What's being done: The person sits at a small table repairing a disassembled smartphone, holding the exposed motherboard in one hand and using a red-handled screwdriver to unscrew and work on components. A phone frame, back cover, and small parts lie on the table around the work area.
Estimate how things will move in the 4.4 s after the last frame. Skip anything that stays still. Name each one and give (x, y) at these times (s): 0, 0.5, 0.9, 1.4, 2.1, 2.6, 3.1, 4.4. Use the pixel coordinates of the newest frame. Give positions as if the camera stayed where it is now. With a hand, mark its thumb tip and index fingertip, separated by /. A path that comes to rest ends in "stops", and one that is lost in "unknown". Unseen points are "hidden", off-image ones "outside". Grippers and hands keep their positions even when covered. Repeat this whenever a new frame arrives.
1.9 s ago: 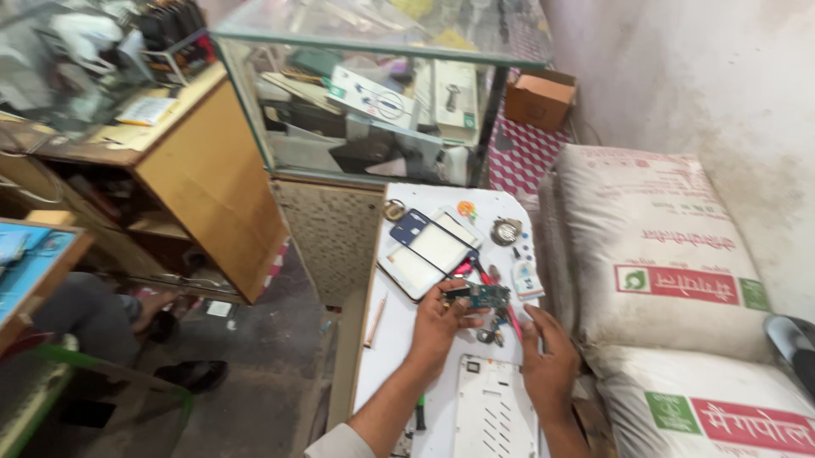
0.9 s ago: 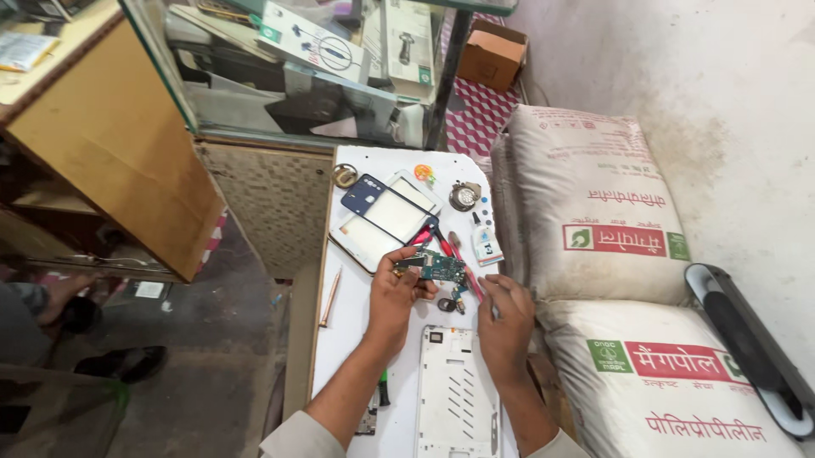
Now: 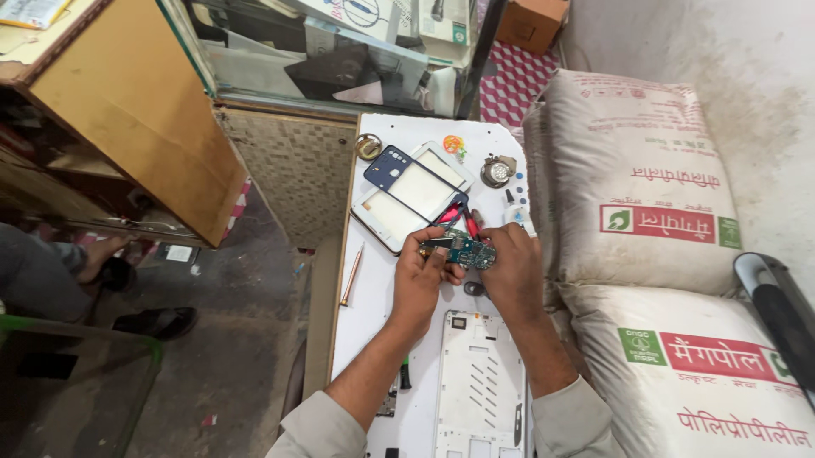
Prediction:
green phone motherboard: (465, 252) (471, 251) (479, 255) (488, 258) (478, 254) (472, 253) (467, 253) (459, 242)
red-handled screwdriver: (471, 225) (503, 224) (541, 231) (586, 298) (558, 306) (546, 319) (538, 306) hidden
left hand: (442, 247)/(442, 234) (446, 248)/(448, 236) (455, 254)/(456, 240) (465, 257)/(463, 244) (455, 255)/(456, 244) (449, 253)/(450, 243) (443, 254)/(446, 243) (440, 225)/(437, 221)
right hand: (486, 253)/(480, 235) (503, 245)/(507, 235) (541, 253)/(536, 238) (547, 296)/(555, 287) (527, 304)/(529, 294) (507, 310)/(515, 303) (504, 294)/(508, 286) (436, 226)/(437, 222)

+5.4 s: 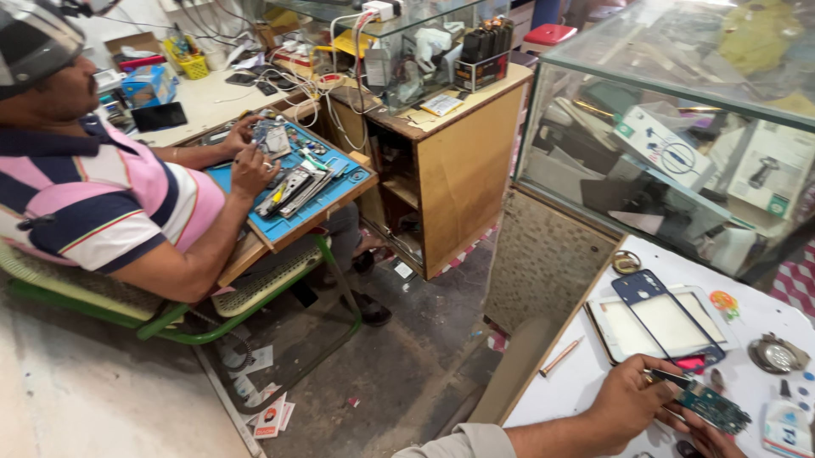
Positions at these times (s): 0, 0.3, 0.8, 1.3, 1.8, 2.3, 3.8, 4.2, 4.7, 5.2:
green phone motherboard: (705, 403) (708, 405) (703, 424) (706, 430) (713, 431) (711, 431) (702, 436) (705, 435) (707, 439) (703, 443)
left hand: (686, 377)/(686, 366) (687, 376)/(688, 368) (683, 406)/(686, 400) (678, 411)/(690, 403) (692, 423)/(693, 410) (692, 424)/(698, 414) (688, 423)/(699, 423) (690, 421)/(700, 422) (690, 423)/(701, 423) (694, 430)/(702, 431)
right hand: (674, 373)/(674, 373) (711, 391)/(704, 390) outside outside outside outside/(746, 457) outside/(735, 455) outside/(736, 451) outside/(736, 454) outside

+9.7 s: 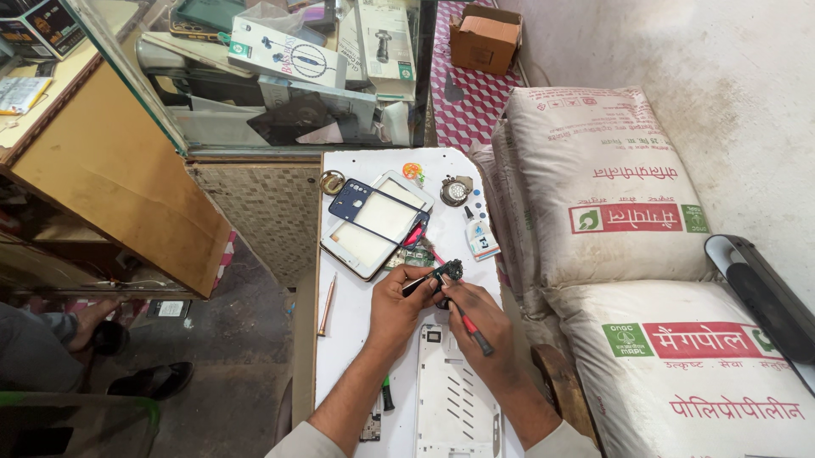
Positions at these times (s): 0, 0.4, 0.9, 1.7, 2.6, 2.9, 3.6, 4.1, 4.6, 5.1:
red-handled screwdriver: (469, 324) (466, 324) (475, 322) (476, 325) (483, 324) (482, 323) (483, 324) (480, 326) (501, 325) (543, 308)
right hand: (452, 305)/(447, 285) (450, 304)/(445, 285) (459, 302)/(456, 282) (456, 305)/(456, 286) (463, 304)/(460, 285) (462, 303)/(459, 286) (462, 305)/(458, 290) (460, 309)/(457, 292) (477, 304)/(467, 292) (531, 286)/(521, 286)

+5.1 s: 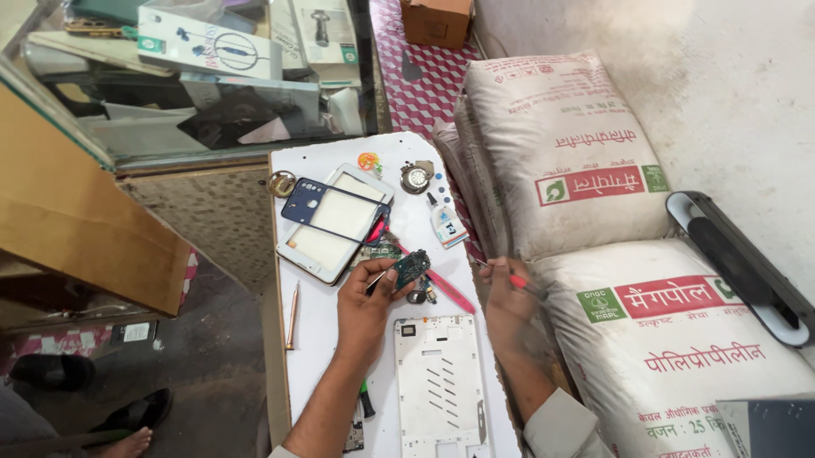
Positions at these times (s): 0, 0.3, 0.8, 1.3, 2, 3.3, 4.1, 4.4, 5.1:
red-handled screwdriver: (517, 281) (507, 282) (515, 286) (519, 279) (482, 294) (438, 298) (446, 288) stops
left hand: (392, 270)/(397, 265) (395, 270)/(397, 265) (399, 268)/(402, 264) (397, 269)/(401, 264) (396, 267)/(404, 259) (398, 257)/(402, 245) stops
right hand: (502, 261)/(493, 263) (490, 262)/(484, 266) (496, 264)/(485, 271) (501, 259)/(491, 270) (458, 276)/(463, 265) (416, 284)/(412, 269) (421, 275)/(416, 263) stops

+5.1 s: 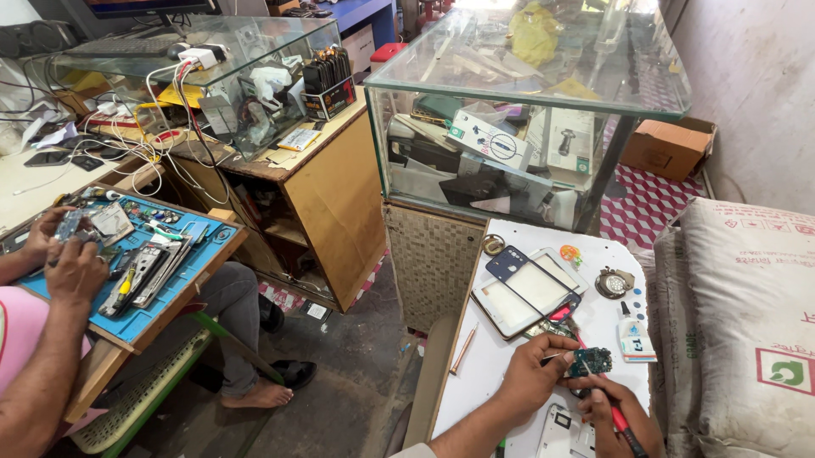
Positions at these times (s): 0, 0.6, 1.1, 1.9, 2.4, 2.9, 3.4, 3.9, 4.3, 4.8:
left hand: (572, 353)/(577, 346) (575, 354)/(579, 346) (576, 358)/(585, 346) (578, 358)/(585, 348) (577, 364)/(585, 351) (575, 372)/(582, 358) stops
right hand: (597, 388)/(592, 381) (599, 389)/(596, 376) (597, 393)/(594, 377) (593, 393)/(592, 371) (595, 397)/(598, 376) (597, 404)/(599, 386) stops

